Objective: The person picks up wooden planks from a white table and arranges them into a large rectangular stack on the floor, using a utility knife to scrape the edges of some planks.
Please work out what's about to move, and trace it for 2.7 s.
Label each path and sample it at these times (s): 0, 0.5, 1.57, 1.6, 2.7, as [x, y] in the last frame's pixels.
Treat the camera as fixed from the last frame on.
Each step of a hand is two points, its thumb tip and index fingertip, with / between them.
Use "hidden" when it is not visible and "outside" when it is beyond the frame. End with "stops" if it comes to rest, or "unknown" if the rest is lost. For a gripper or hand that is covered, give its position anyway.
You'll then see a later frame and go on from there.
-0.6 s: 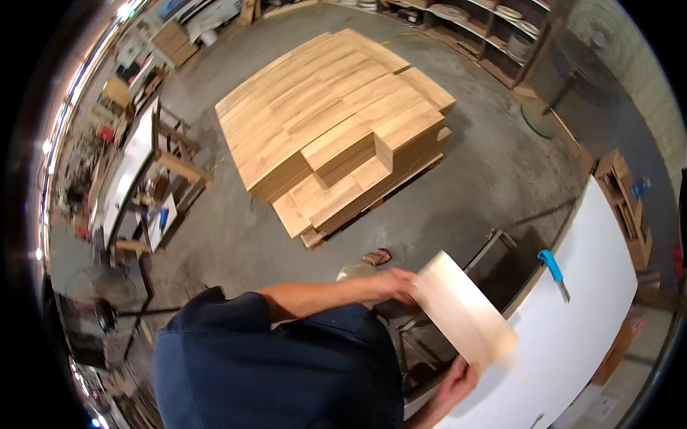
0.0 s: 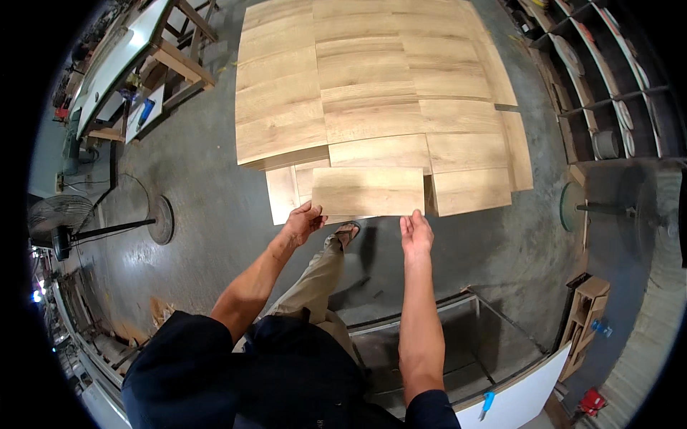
light wooden plank: [368, 192] [375, 167] [377, 160] stops
left hand: [320, 207]/[325, 204] [334, 187]/[335, 184] [370, 194]/[365, 160] [371, 195]/[368, 160] [367, 185]/[373, 157]
right hand: [417, 212]/[415, 211] [422, 178]/[419, 181] [400, 164]/[411, 154] [396, 164]/[409, 151] [400, 258]/[413, 251]

